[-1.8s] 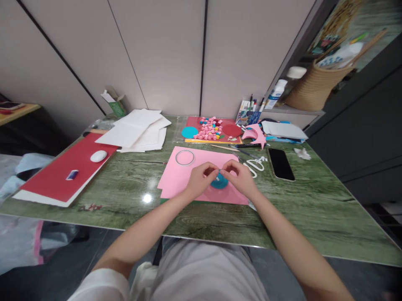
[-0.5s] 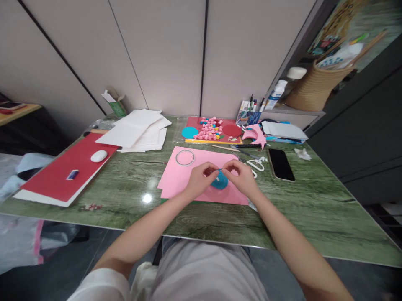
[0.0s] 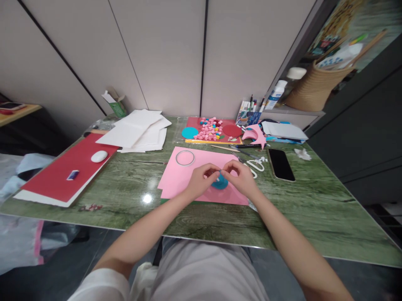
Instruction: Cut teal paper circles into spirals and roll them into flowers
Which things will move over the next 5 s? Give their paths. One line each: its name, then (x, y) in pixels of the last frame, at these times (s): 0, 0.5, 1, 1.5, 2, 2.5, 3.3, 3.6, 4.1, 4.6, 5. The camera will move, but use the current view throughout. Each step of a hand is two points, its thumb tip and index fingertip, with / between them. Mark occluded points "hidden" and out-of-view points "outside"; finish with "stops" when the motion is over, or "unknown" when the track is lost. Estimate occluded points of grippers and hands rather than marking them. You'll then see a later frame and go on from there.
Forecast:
left hand: (220, 173)/(221, 172) (221, 174)/(221, 173) (221, 175)/(222, 171) (221, 175)/(221, 168) (222, 176)/(222, 171) (223, 177)/(223, 174) (225, 180)/(225, 176) (226, 181)/(227, 177) (225, 178)/(226, 177) (218, 171)/(221, 169) (220, 171)/(223, 168)

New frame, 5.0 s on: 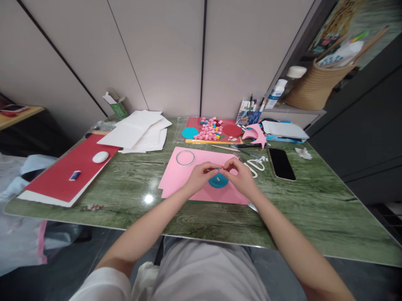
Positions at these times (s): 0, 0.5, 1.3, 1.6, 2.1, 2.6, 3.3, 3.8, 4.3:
left hand: (219, 171)/(223, 168) (217, 170)/(217, 158) (219, 173)/(217, 161) (220, 173)/(219, 162) (219, 174)/(218, 162) (220, 174)/(219, 162) (223, 179)/(223, 167) (218, 174)/(218, 163) (220, 174)/(219, 164)
right hand: (222, 171)/(225, 169) (220, 171)/(214, 166) (221, 171)/(219, 169) (221, 172)/(220, 171) (220, 173)/(218, 172) (220, 172)/(216, 169) (220, 175)/(223, 177) (219, 174)/(217, 172) (220, 172)/(214, 169)

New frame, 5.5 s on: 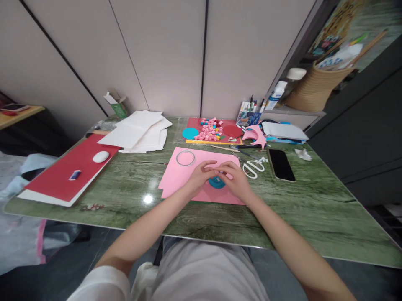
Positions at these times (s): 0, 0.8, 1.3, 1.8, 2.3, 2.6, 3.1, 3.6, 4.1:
left hand: (219, 173)/(217, 162) (224, 179)/(223, 168) (218, 172)/(216, 162) (221, 174)/(217, 164) (223, 177)/(220, 166) (223, 178)/(221, 167) (219, 175)/(218, 164) (222, 178)/(221, 168) (220, 175)/(218, 166)
right hand: (219, 173)/(213, 170) (220, 176)/(225, 178) (220, 172)/(216, 170) (221, 171)/(216, 168) (222, 174)/(224, 175) (220, 176)/(223, 177) (219, 174)/(212, 171) (220, 176)/(222, 176) (218, 174)/(218, 172)

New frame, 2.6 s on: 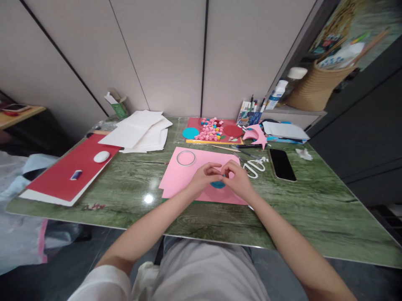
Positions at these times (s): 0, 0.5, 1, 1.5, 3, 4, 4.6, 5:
right hand: (220, 176)/(223, 176) (220, 174)/(213, 171) (221, 176)/(222, 176) (218, 174)/(218, 172) (220, 176)/(220, 174) (222, 175)/(221, 174) (219, 174)/(218, 172) (220, 173)/(215, 171)

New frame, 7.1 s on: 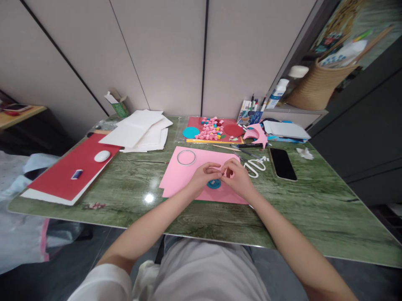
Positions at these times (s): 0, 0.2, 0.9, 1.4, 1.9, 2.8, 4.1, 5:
left hand: (222, 175)/(220, 167) (219, 171)/(217, 163) (216, 166)/(216, 162) (223, 176)/(221, 167) (218, 173)/(218, 163) (224, 178)/(222, 167) (223, 178)/(222, 167) (220, 173)/(219, 164)
right hand: (220, 174)/(221, 174) (219, 173)/(218, 170) (229, 165)/(229, 164) (221, 173)/(224, 174) (220, 173)/(218, 170) (220, 175)/(223, 176) (221, 175)/(224, 175) (222, 173)/(214, 169)

